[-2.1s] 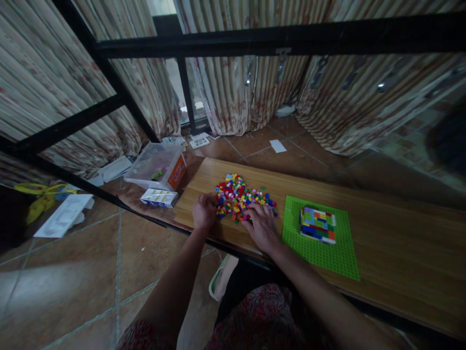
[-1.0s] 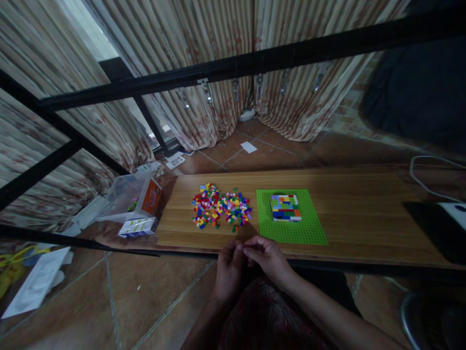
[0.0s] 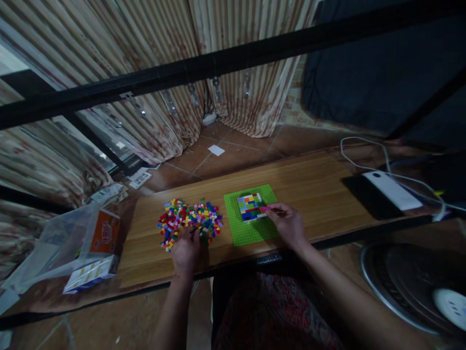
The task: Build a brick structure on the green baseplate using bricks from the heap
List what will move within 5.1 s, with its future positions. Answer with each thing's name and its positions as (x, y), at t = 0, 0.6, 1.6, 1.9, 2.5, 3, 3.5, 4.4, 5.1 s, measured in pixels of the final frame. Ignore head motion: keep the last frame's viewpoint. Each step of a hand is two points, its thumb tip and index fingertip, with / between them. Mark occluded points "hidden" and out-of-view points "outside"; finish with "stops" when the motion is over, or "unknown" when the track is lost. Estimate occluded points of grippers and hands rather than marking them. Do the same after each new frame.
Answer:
small pink brick: (264, 209) (256, 203) (257, 202) (257, 202) hidden hidden hidden hidden hidden
small orange-red brick: hidden hidden hidden hidden hidden hidden hidden (185, 236) (203, 250)
left hand: (196, 231)/(193, 231) (208, 225)/(207, 223) (252, 201)/(247, 195) (251, 201)/(248, 196) (182, 225)/(180, 221) (169, 253)/(171, 245) (187, 245)/(190, 236) (184, 239)/(186, 237) (198, 250)/(204, 252)
right hand: (266, 210)/(267, 209) (259, 204)/(258, 202) (259, 200)/(258, 199) (257, 200)/(257, 199) (277, 197)/(276, 195) (217, 253)/(210, 255) (210, 247)/(203, 246) (187, 238)/(189, 234) (204, 247)/(203, 249)

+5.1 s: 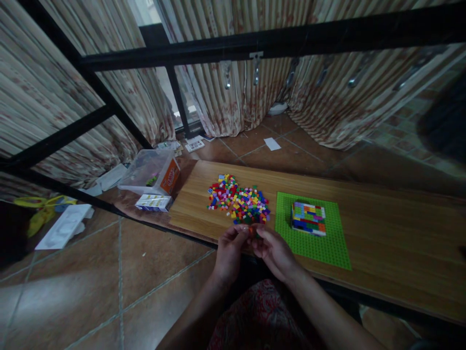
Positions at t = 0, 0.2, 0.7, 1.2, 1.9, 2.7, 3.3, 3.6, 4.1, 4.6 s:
small magenta brick: hidden hidden hidden hidden hidden hidden (247, 201) (248, 212) (258, 218) (253, 204)
small yellow brick: hidden hidden hidden hidden hidden hidden (243, 204) (245, 214) (255, 219) (248, 213)
left hand: (250, 228)/(252, 233) (252, 233)/(253, 239) (246, 230)/(245, 231) (243, 225)/(244, 220) (243, 227)/(247, 225) (243, 227)/(246, 224) (241, 218)/(241, 216) (247, 216)/(250, 222) (256, 221)/(252, 231) (249, 213)/(246, 225)
right hand: (255, 229)/(250, 230) (251, 233)/(251, 239) (251, 230)/(252, 234) (252, 217)/(248, 215) (241, 201)/(240, 200) (246, 203)/(240, 204) (247, 205)/(246, 206) (249, 216)/(249, 214) (259, 217)/(258, 221) (252, 206)/(251, 206)

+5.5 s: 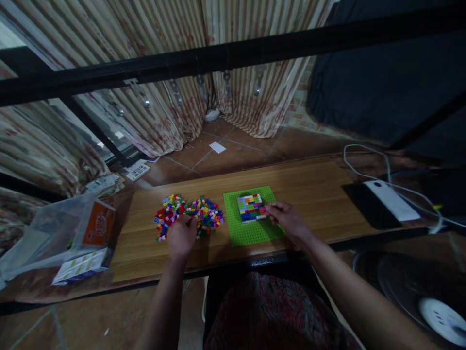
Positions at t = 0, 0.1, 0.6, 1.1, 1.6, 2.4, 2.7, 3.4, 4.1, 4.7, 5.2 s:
small magenta brick: (262, 210) (258, 207) (256, 207) stops
left hand: (194, 219)/(195, 225) (192, 219)/(193, 220) (254, 222)/(255, 207) (253, 222)/(256, 206) (252, 223)/(256, 206) (253, 214)/(258, 206) (253, 208)/(255, 205) (256, 207)/(255, 205) (256, 208)/(255, 208) (249, 205)/(252, 204) (249, 205)/(250, 203)

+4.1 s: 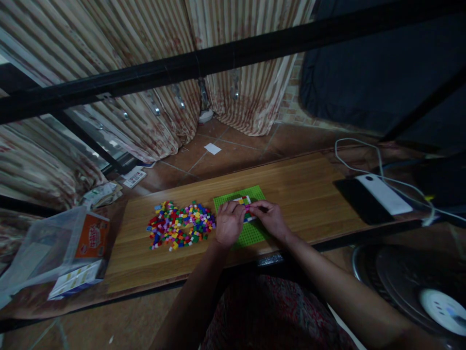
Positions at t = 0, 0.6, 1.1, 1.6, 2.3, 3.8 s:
left hand: (246, 211)/(246, 211) (240, 209)/(242, 207) (240, 209)/(241, 206) (171, 240)/(171, 237) (153, 249)/(155, 241) (150, 250)/(155, 244)
right hand: (250, 209)/(249, 209) (246, 207)/(250, 207) (249, 205)/(253, 208) (264, 206)/(266, 211) (203, 247)/(202, 246) (186, 223)/(189, 220)

